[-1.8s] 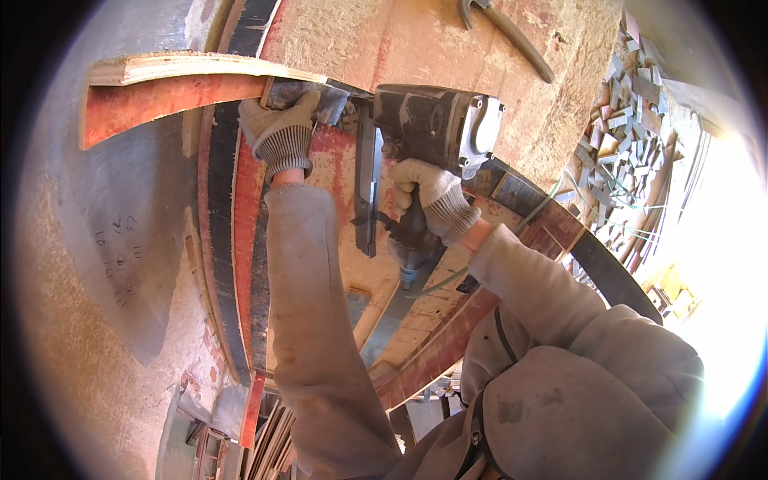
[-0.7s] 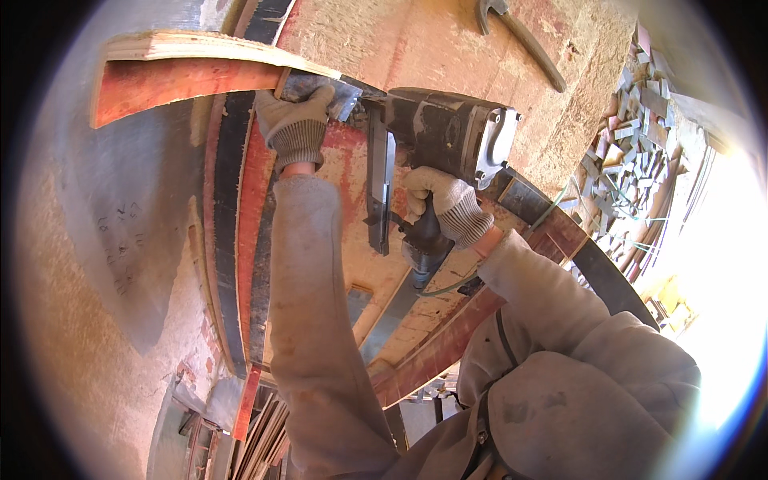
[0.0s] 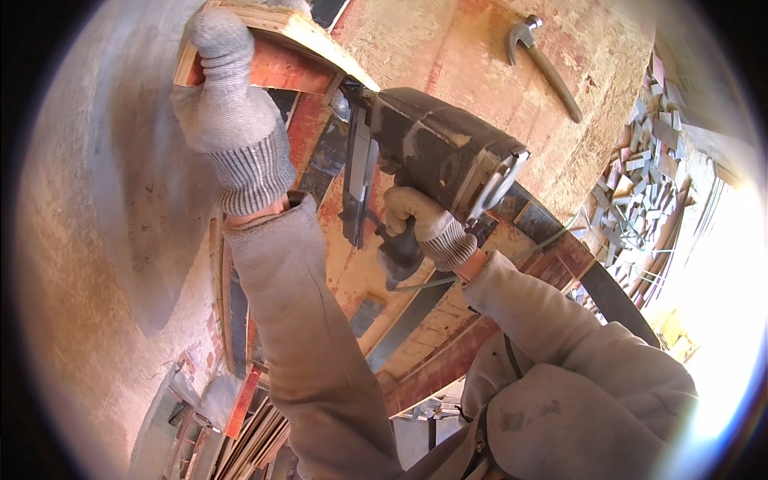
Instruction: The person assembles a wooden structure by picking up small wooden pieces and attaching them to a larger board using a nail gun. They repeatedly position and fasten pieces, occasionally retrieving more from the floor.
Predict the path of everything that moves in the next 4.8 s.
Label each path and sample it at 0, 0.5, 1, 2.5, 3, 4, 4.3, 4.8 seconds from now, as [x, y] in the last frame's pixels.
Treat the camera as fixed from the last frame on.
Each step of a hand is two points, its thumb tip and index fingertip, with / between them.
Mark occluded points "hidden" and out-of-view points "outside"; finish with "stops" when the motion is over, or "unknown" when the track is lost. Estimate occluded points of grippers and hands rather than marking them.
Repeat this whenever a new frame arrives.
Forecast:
pneumatic nail gun: [432, 156] [433, 152] [574, 203] [615, 167] [561, 171] [545, 172] [571, 192] [576, 219]
left hand: [183, 48]/outside [196, 33]/outside [298, 175]/[297, 168] [541, 220]/[525, 225] [544, 223]/[535, 228] [546, 227]/[534, 230] [600, 310]/[590, 297] [636, 321]/[622, 323]
right hand: [388, 196]/[395, 217] [394, 195]/[400, 215] [494, 229]/[488, 238] [626, 198]/[623, 186] [587, 202]/[595, 200] [581, 185]/[588, 180] [607, 207]/[618, 200] [617, 225]/[627, 217]

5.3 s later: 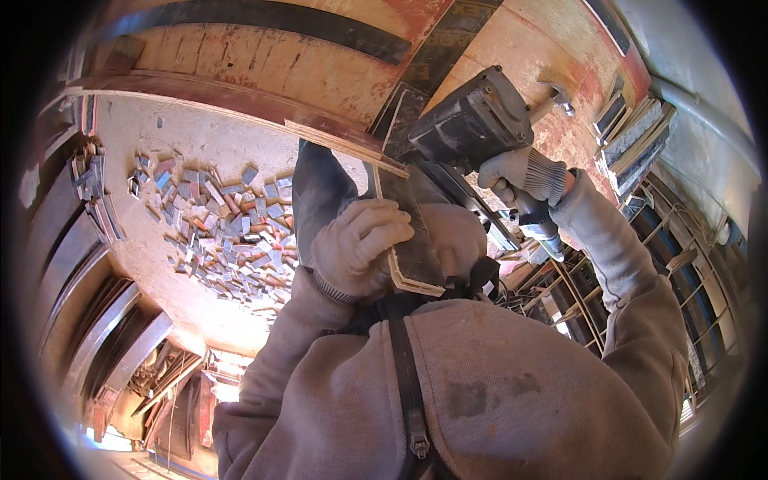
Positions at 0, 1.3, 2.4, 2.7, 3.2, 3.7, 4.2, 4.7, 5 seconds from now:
pneumatic nail gun: [473, 125] [475, 71] [148, 107] [130, 13] [150, 27] [137, 41] stops
gray-brown wood block: [126, 50] [126, 50] [126, 50] [126, 50] [137, 64] outside outside stops
red wood block: [117, 63] [117, 63] [117, 63] [117, 63] [116, 40] [118, 18] hidden hidden hidden
left hand: [404, 258]/[404, 229] [398, 253]/[408, 234] [140, 84]/[137, 79] [124, 50]/[124, 51] [143, 52]/[141, 58] unknown
right hand: [479, 178]/[495, 182] [478, 114]/[489, 121] [187, 140]/[218, 125] [156, 20]/outside [169, 27]/[210, 10] outside unknown

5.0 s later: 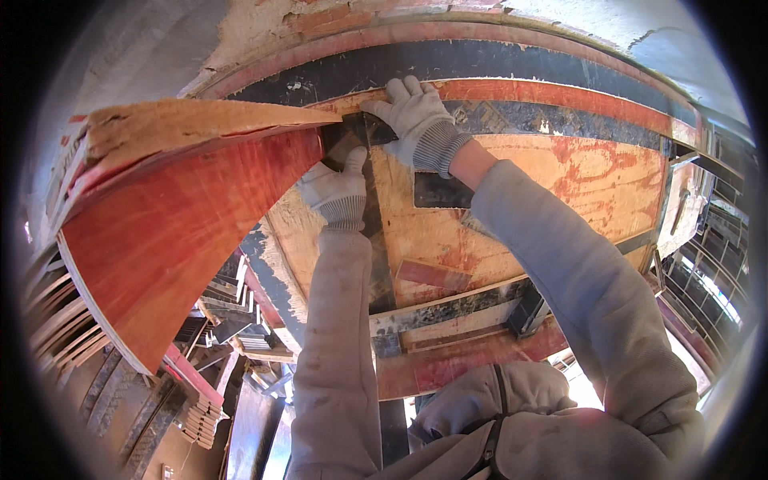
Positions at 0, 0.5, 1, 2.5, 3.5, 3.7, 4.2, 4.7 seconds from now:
pneumatic nail gun: [529, 310] [529, 310] [529, 310] [529, 310] [538, 297] [541, 299] [497, 187] [423, 141]
black plywood piece: [440, 191] [440, 191] [462, 191] [372, 134] [380, 130] [380, 130] [379, 131] [339, 137]
left hand: [362, 150]/[299, 137] [363, 149]/[299, 140] [359, 145]/[297, 132] [380, 155]/[305, 133] [364, 148]/[306, 130] [360, 149]/[305, 131] [356, 146]/[305, 132] [353, 151]/[307, 137]
right hand: [386, 146]/[370, 103] [389, 142]/[369, 106] [452, 218]/[426, 172] [413, 147]/[400, 118] [546, 303]/[564, 270] [548, 311]/[563, 273] [474, 229]/[483, 249] [401, 191]/[417, 207]

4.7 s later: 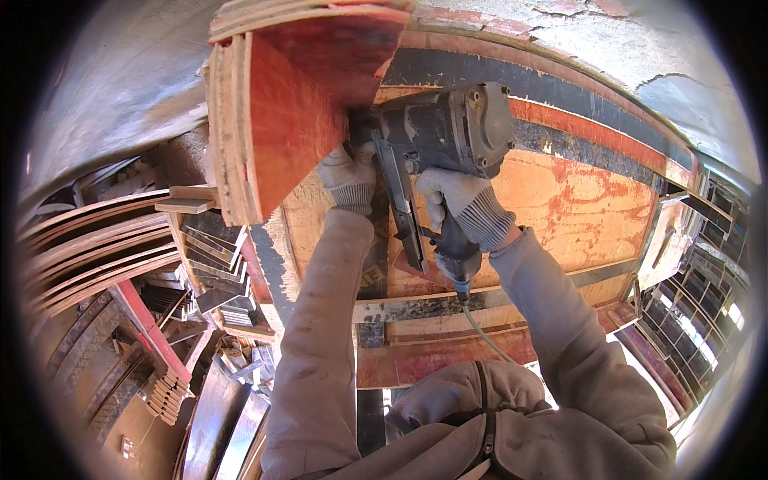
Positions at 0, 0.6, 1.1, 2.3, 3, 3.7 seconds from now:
pneumatic nail gun: [446, 138] [479, 141] [546, 154] [558, 283] [557, 281] [472, 276]
black plywood piece: [364, 124] [382, 124] [412, 127] stops
gray-brown wood block: hidden hidden hidden [496, 234] [358, 124] [359, 123]
left hand: [371, 141]/[332, 118] [369, 139]/[332, 120] [372, 139]/[328, 122] [470, 226]/[485, 207] [379, 141]/[353, 143] [370, 145]/[350, 104]
right hand: [418, 179]/[431, 195] [450, 178]/[464, 197] [512, 188]/[524, 204] [542, 296]/[547, 284] [543, 298]/[548, 291] [490, 284]/[489, 230]

